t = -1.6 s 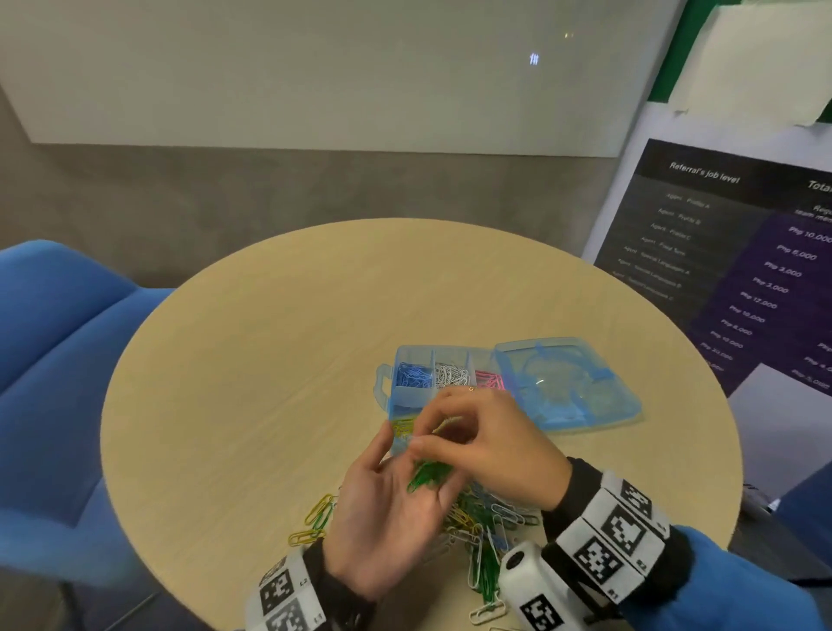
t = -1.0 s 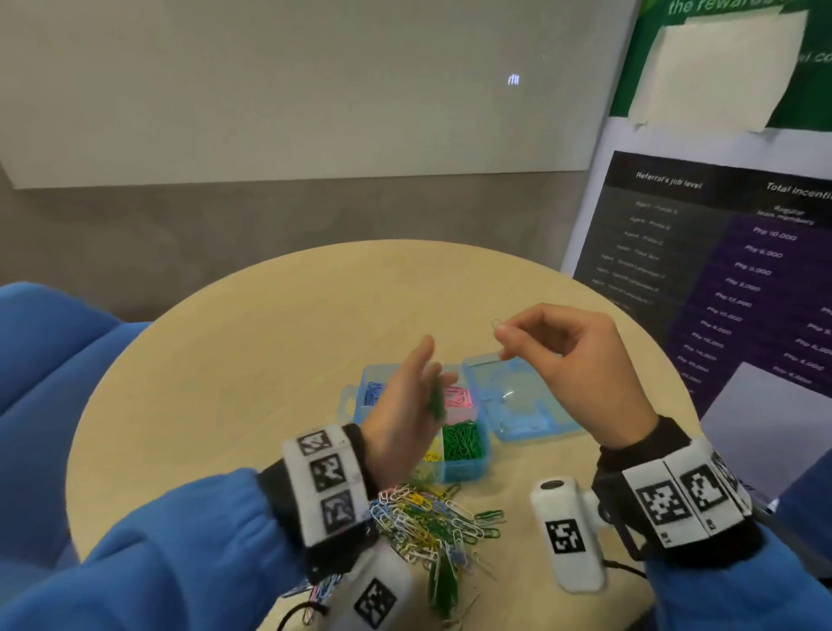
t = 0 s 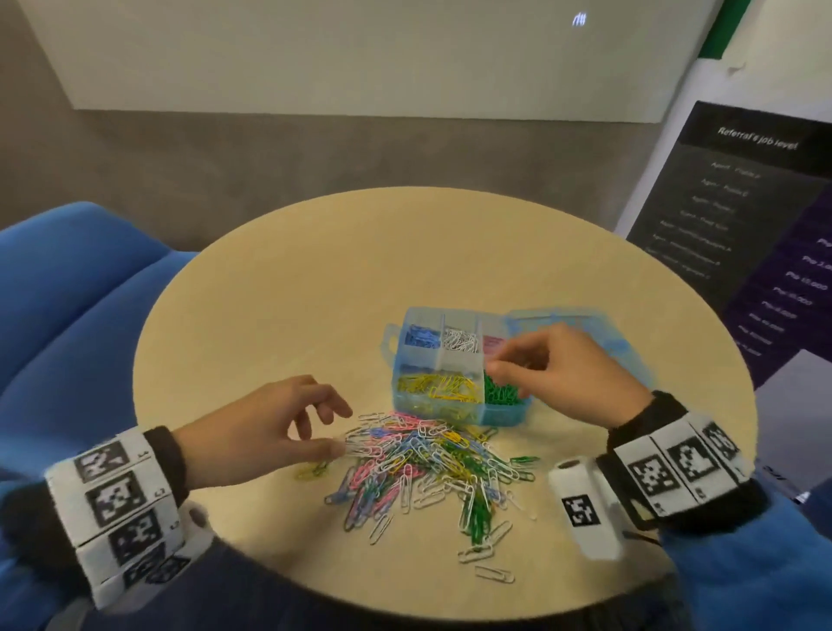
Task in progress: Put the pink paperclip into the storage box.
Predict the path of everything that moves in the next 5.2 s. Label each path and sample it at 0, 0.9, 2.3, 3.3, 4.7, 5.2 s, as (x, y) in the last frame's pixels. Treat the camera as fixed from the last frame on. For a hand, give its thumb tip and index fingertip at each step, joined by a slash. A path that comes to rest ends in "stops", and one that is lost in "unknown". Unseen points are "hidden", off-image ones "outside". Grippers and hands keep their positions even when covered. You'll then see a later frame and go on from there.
bunch of mixed-color paperclips: (374, 479) hidden (477, 416) (480, 419) (507, 398) (521, 387)
left hand: (355, 452)/(357, 418) (385, 433)/(368, 431) (467, 419)/(456, 400) (464, 405)/(451, 407) (416, 289)/(412, 294) (502, 383)/(499, 368)
right hand: (486, 369)/(487, 374) (473, 422)/(472, 430) (464, 376)/(440, 384) (497, 367)/(424, 369) (522, 352)/(457, 359) (543, 337)/(471, 347)

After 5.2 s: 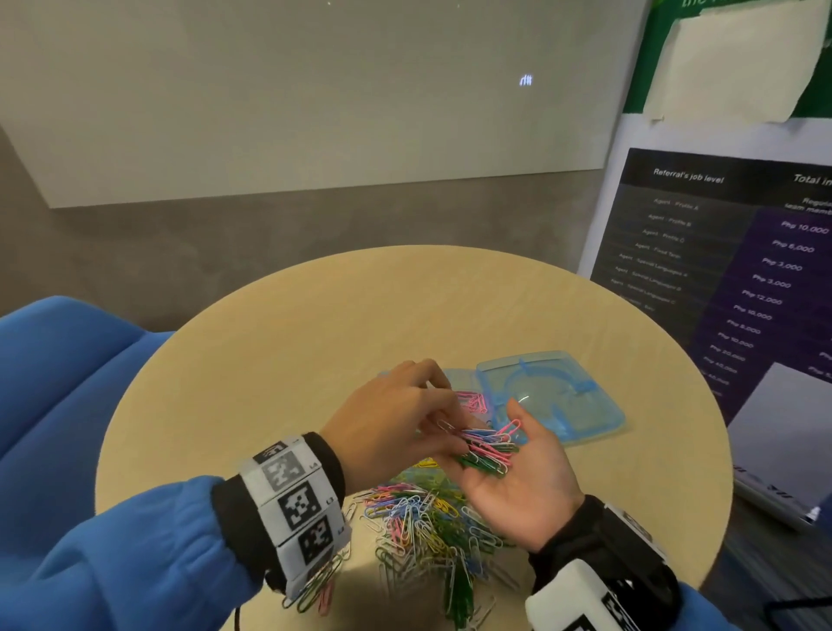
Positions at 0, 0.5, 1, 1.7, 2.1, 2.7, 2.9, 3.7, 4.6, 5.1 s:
bunch of mixed-color paperclips: (487, 448) (483, 451) (467, 465) (471, 458) (468, 459) (479, 450) (479, 453) (470, 460) (474, 452) (473, 452)
pink paperclip: hidden (459, 433) (465, 361) hidden hidden hidden hidden hidden hidden hidden
left hand: (467, 446)/(465, 430) (453, 430)/(460, 432) (461, 359)/(457, 362) (498, 429)/(501, 425) (499, 429)/(501, 410) (486, 421)/(477, 413) (468, 440)/(475, 429) (430, 359)/(428, 363) (455, 421)/(456, 417) (452, 423)/(459, 418)
right hand: (504, 393)/(433, 413) (490, 407)/(426, 415) (482, 415)/(422, 427) (478, 400)/(436, 396) (488, 402)/(435, 403) (511, 398)/(441, 416) (513, 398)/(433, 415) (496, 403)/(428, 427) (503, 398)/(431, 418) (499, 397)/(432, 416)

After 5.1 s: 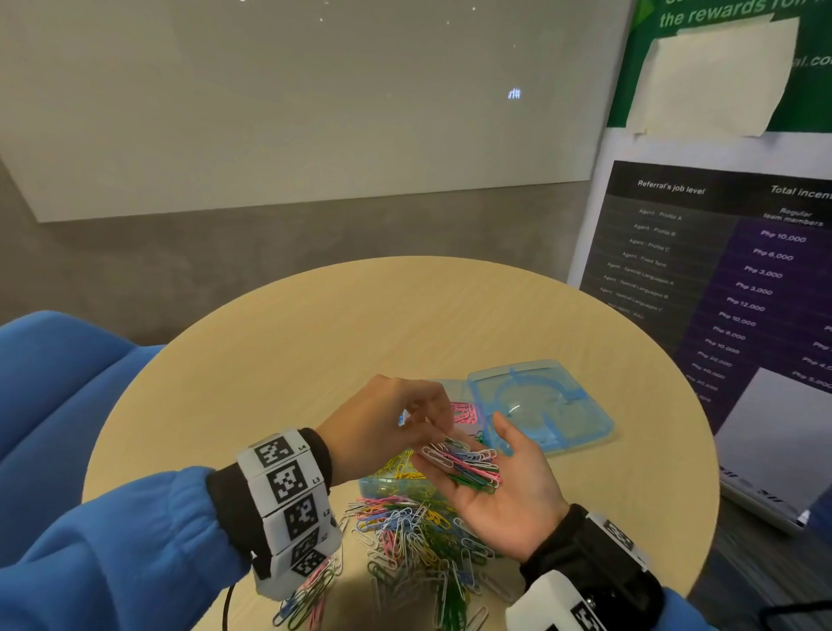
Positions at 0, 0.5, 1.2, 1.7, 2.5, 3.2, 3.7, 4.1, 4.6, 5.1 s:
bunch of mixed-color paperclips: (464, 463) (466, 469) (452, 480) (464, 467) (457, 474) stops
left hand: (442, 434)/(449, 429) (461, 446)/(460, 456) (478, 412)/(472, 415) (433, 443)/(433, 435) (448, 431)/(441, 437) (476, 459)/(470, 452) (455, 445)/(462, 442) (452, 429)/(459, 438) (427, 370)/(409, 401) (430, 374)/(409, 394)
right hand: (489, 408)/(423, 427) (489, 408)/(424, 431) (483, 420)/(407, 451) (502, 405)/(417, 432) (487, 412)/(416, 437) (487, 415)/(429, 436) (485, 416)/(417, 437) (485, 416)/(419, 435) (482, 417)/(410, 442) (478, 415)/(406, 444)

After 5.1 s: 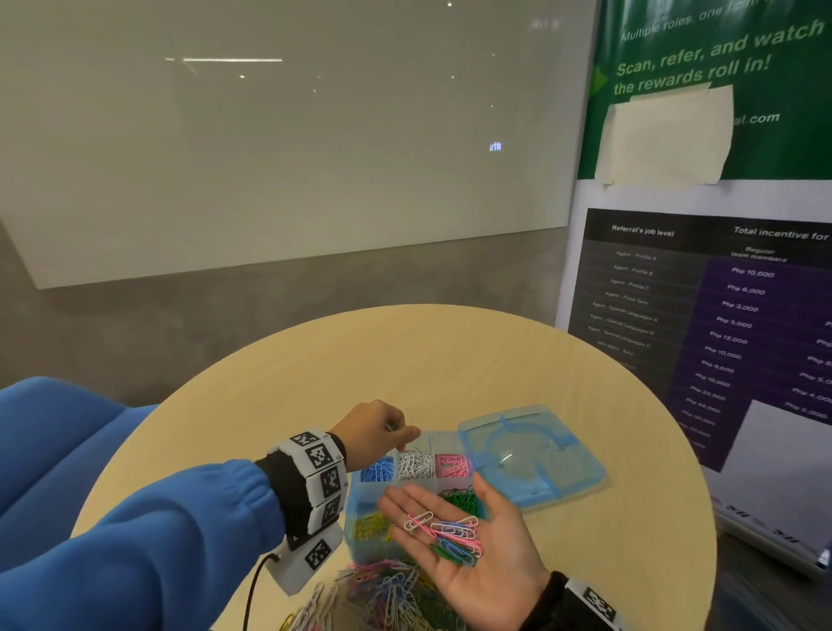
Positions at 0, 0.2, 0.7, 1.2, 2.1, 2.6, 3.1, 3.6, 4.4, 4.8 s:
bunch of mixed-color paperclips: (450, 537) (452, 535) (450, 535) (452, 535) (460, 522) (461, 529) (462, 539) (455, 538) (459, 532) (460, 541)
left hand: (419, 427)/(398, 449) (424, 425)/(391, 449) (413, 423)/(408, 443) (408, 413)/(410, 426) (445, 497)/(433, 488) (465, 482)/(460, 481) (469, 518)/(471, 512) (452, 488)/(458, 482) (462, 483)/(465, 483) (468, 518)/(468, 519)
right hand: (467, 469)/(395, 502) (469, 467)/(396, 500) (467, 468)/(396, 500) (470, 469)/(398, 498) (495, 455)/(413, 484) (481, 463)/(412, 491) (478, 461)/(417, 483) (477, 468)/(407, 498) (482, 466)/(413, 492) (481, 466)/(420, 495)

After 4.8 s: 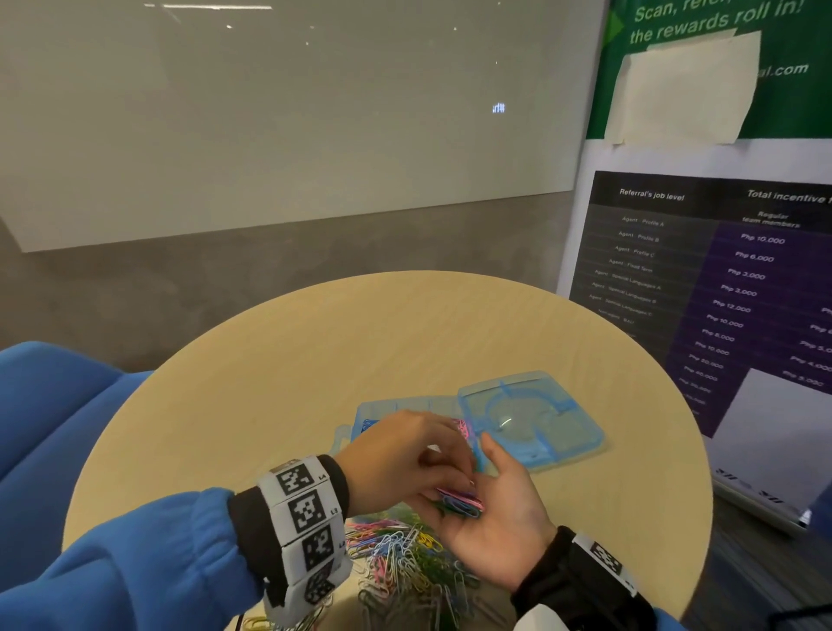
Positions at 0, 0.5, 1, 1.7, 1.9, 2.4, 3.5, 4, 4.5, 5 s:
bunch of mixed-color paperclips: (459, 502) (458, 496) (466, 487) (471, 496) (467, 489) (472, 494) (464, 499) stops
small bunch of pink paperclips: hidden hidden hidden hidden hidden hidden (461, 497) (464, 492) (458, 474) (451, 427)
left hand: (467, 480)/(467, 482) (438, 419)/(439, 423) (442, 439)/(454, 442) (472, 494)/(472, 488) (471, 487)/(467, 483) (469, 492)/(468, 473) (432, 399)/(428, 406) (463, 469)/(467, 458) (459, 474)/(463, 466) (450, 420)/(447, 424)
right hand: (480, 430)/(419, 458) (477, 430)/(405, 459) (493, 422)/(419, 447) (484, 418)/(418, 441) (485, 419)/(425, 451) (482, 422)/(424, 444) (477, 430)/(411, 457) (491, 422)/(420, 444) stops

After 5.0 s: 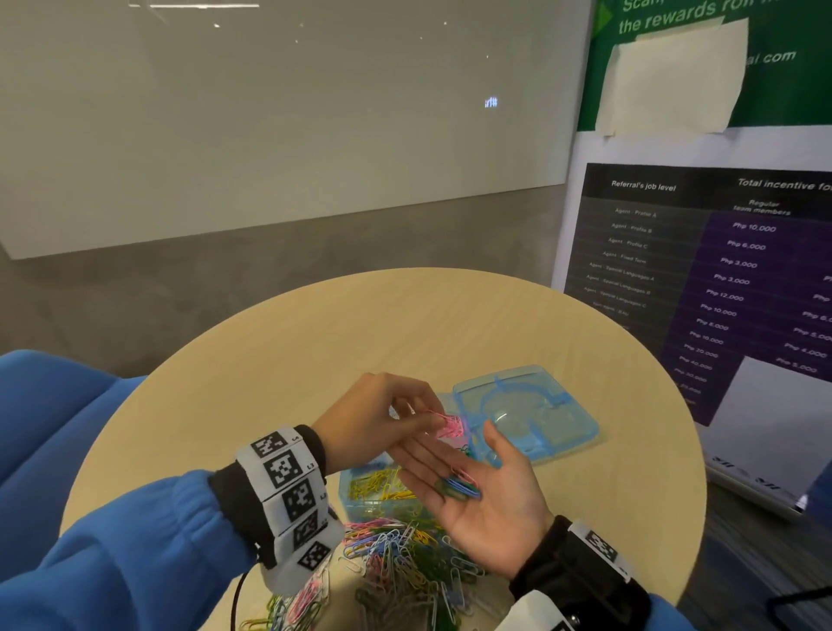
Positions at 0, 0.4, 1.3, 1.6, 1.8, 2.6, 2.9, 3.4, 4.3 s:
bunch of mixed-color paperclips: (459, 488) (460, 487) (465, 483) (477, 475) (480, 479) (471, 472) (506, 440) (501, 438) (483, 453)
small bunch of pink paperclips: (445, 423) (446, 412) (450, 392) hidden hidden hidden hidden hidden hidden
blue paperclip: hidden hidden hidden hidden hidden (462, 442) (421, 429) (368, 412) hidden
green paperclip: hidden hidden hidden hidden hidden hidden (499, 427) (497, 426) (475, 442)
left hand: (443, 416)/(440, 420) (454, 399)/(441, 399) (449, 384)/(446, 390) (477, 457)/(470, 451) (474, 475)/(471, 467) (451, 431)/(473, 434) (441, 413)/(449, 418) (369, 397)/(371, 404) (384, 385)/(387, 394)
right hand: (480, 417)/(411, 445) (483, 420)/(414, 449) (490, 414)/(420, 441) (502, 409)/(430, 433) (502, 411)/(427, 431) (500, 407)/(425, 427) (538, 389)/(469, 400) (532, 386)/(465, 401) (512, 396)/(448, 416)

